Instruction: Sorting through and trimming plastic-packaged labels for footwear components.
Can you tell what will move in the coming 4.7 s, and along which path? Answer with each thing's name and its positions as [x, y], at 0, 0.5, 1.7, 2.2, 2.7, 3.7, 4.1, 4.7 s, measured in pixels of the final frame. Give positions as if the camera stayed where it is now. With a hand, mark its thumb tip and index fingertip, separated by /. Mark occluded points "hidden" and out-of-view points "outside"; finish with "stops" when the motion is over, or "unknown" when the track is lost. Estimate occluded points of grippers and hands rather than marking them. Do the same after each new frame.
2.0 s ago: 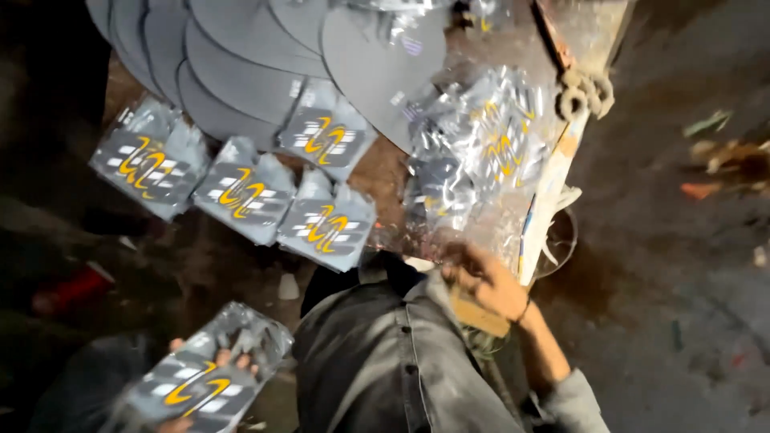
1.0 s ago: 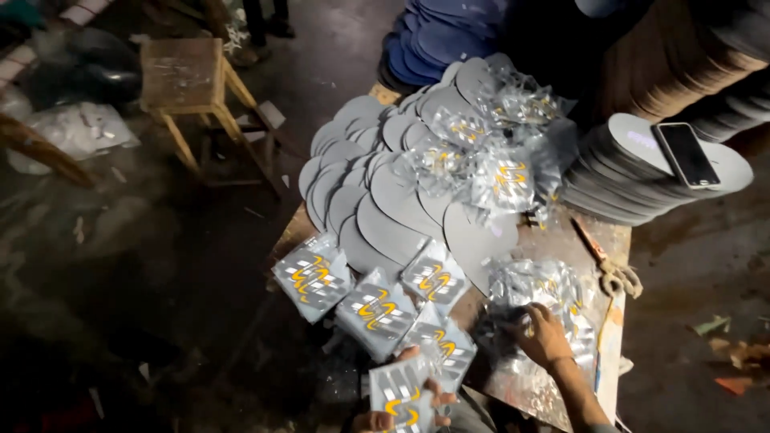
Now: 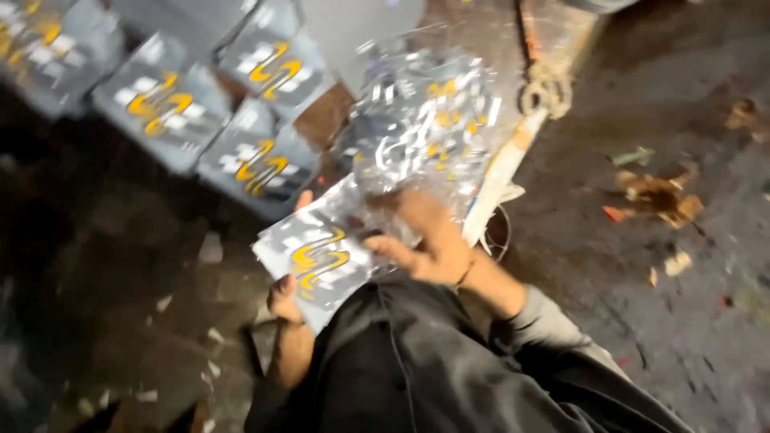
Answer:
stack of clear plastic labels with yellow logo: [318, 255] [350, 286] [339, 233] [350, 188] [352, 193] [361, 214] [370, 238] [364, 207]
left hand: [301, 279]/[308, 193] [320, 321]/[339, 218] [341, 263]/[319, 199] [342, 230]/[346, 215] unknown
right hand: [371, 261]/[371, 211] [405, 231]/[405, 152] [381, 243]/[378, 218] [440, 111]/[450, 84] [425, 147]/[434, 102] [378, 262]/[372, 247] [418, 216]/[413, 197] [413, 151]/[415, 107]

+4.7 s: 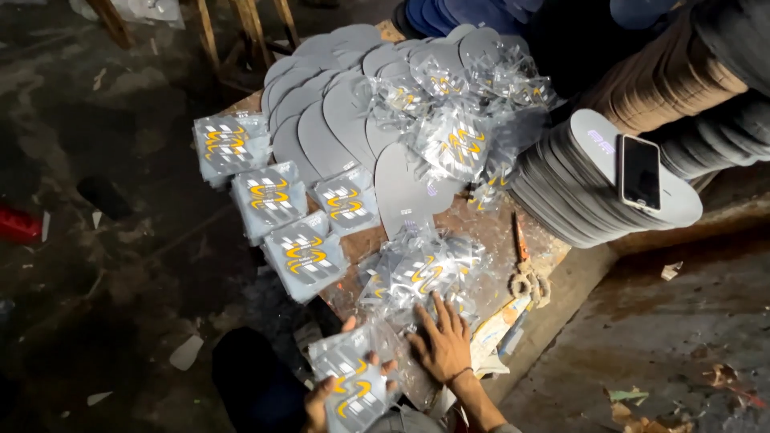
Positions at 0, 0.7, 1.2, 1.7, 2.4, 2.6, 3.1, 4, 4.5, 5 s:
stack of clear plastic labels with yellow logo: [354, 379] [355, 399] [352, 378] [399, 367] [372, 381] [332, 407] [321, 404] [329, 402] [327, 392] [336, 397]
left hand: outside/[328, 376] [349, 409]/[349, 345] unknown
right hand: [409, 340]/[419, 306] [466, 338]/[465, 328] [384, 402]/[380, 379] [578, 331]/[582, 319] [452, 374]/[437, 355] [400, 403]/[397, 392] [464, 330]/[453, 306] [380, 351]/[383, 324] [390, 309]/[376, 278] [453, 290]/[462, 280]

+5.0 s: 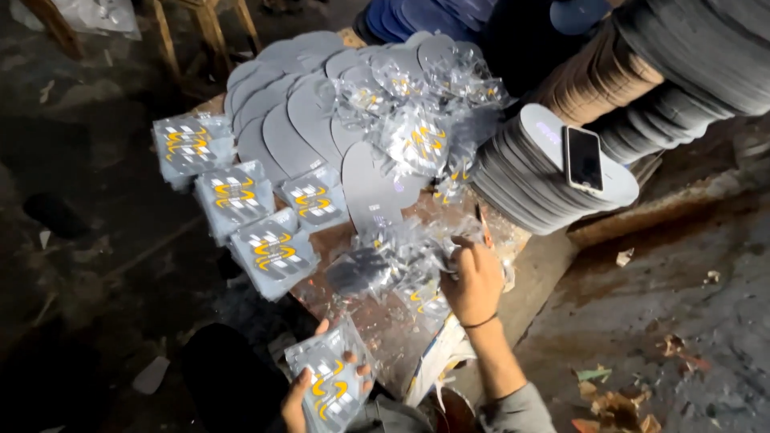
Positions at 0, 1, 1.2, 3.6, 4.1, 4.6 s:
stack of clear plastic labels with yellow logo: [328, 376] [331, 379] [326, 375] hidden hidden [349, 364]
single clear plastic label with yellow logo: hidden hidden hidden hidden [427, 328] [412, 321]
left hand: [303, 372]/[326, 326] [316, 380]/[322, 335] [319, 374]/[317, 328] unknown
right hand: [437, 269]/[444, 259] [442, 304]/[441, 296] [448, 300]/[451, 287] [444, 296]/[450, 276] [459, 312]/[463, 306] [436, 322]/[454, 300]

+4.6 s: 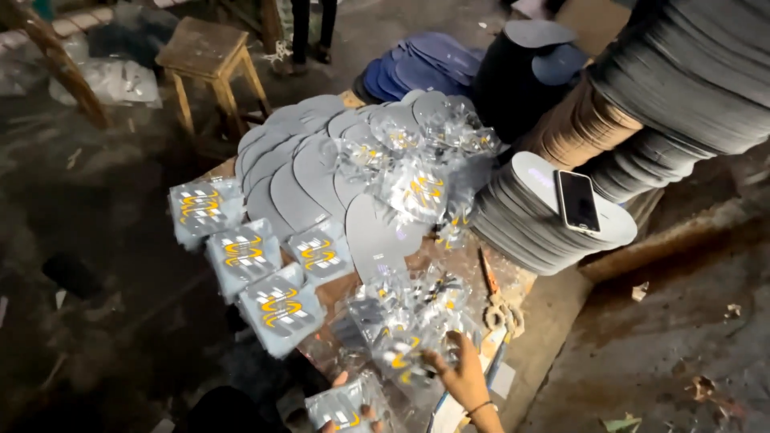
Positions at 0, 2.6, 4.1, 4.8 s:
stack of clear plastic labels with yellow logo: [346, 409] [352, 411] [353, 419] [375, 426]
left hand: [344, 375]/[371, 413] [318, 407]/[350, 366] [338, 419]/[368, 373] unknown
right hand: [431, 358]/[448, 334] outside outside/[370, 356] [407, 421]/[393, 397]

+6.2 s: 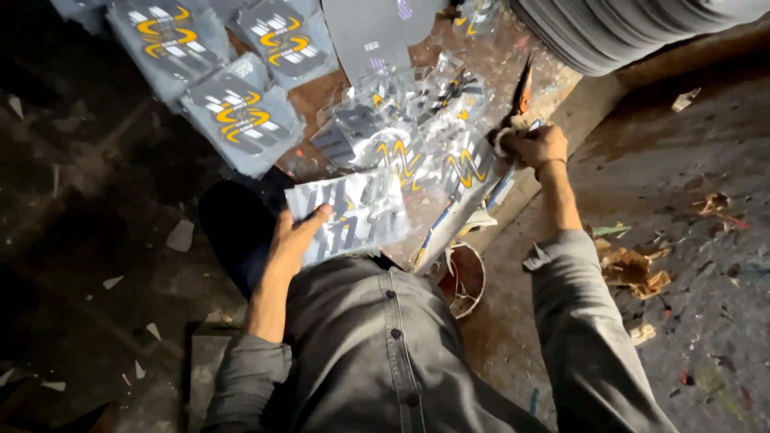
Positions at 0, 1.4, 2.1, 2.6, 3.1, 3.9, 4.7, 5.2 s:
stack of clear plastic labels with yellow logo: [346, 214] [345, 223] [373, 230] [389, 234] [386, 217] [308, 160] [335, 240] [330, 236]
orange scissors with cloth-wrapped handles: [520, 118] [503, 118] [503, 118] [503, 118] [503, 115] [393, 275] [419, 261] [390, 244]
left hand: [326, 211]/[309, 208] [312, 208]/[324, 204] [370, 238]/[380, 217] [401, 248]/[391, 221] [377, 216]/[372, 202] [249, 200]/[264, 150] [318, 228]/[310, 205] [317, 229]/[306, 208]
right hand: [506, 137]/[524, 142] [420, 177]/[408, 164] [409, 248]/[423, 233] [417, 238]/[420, 227] [483, 133]/[502, 135] [399, 285]/[387, 272] [365, 320]/[393, 203] [373, 256]/[389, 223]

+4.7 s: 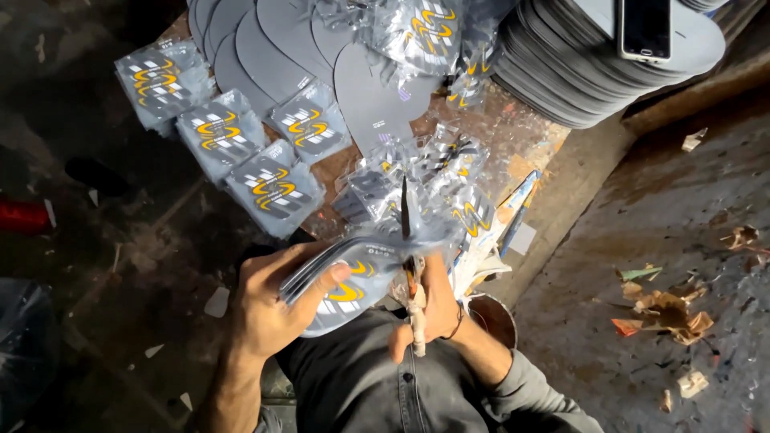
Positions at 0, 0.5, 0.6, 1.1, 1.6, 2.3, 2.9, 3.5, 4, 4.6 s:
stack of clear plastic labels with yellow logo: [355, 274] [352, 274] [354, 275] [360, 289] [359, 288] [350, 281] [258, 226] [297, 271] [297, 278] [327, 278]
orange scissors with cloth-wrapped handles: [411, 271] [401, 276] [399, 277] [391, 293] [387, 299] [398, 289] [361, 326] [358, 342] [368, 316] [375, 304]
left hand: [341, 265]/[335, 247] [341, 269]/[332, 252] [336, 276]/[336, 257] [318, 290]/[329, 254] [328, 299]/[336, 270] [320, 282]/[319, 271] [226, 217]/[208, 186] [268, 268]/[260, 222] [277, 259]/[279, 252] [292, 281]/[277, 253]
right hand: [387, 354]/[405, 247] [394, 301]/[406, 270] [395, 308]/[405, 265] [390, 304]/[407, 265] [391, 289]/[402, 276] [392, 298]/[410, 284] [410, 380]/[365, 331] [399, 375]/[349, 344] [341, 354]/[355, 251] [358, 324]/[368, 292]

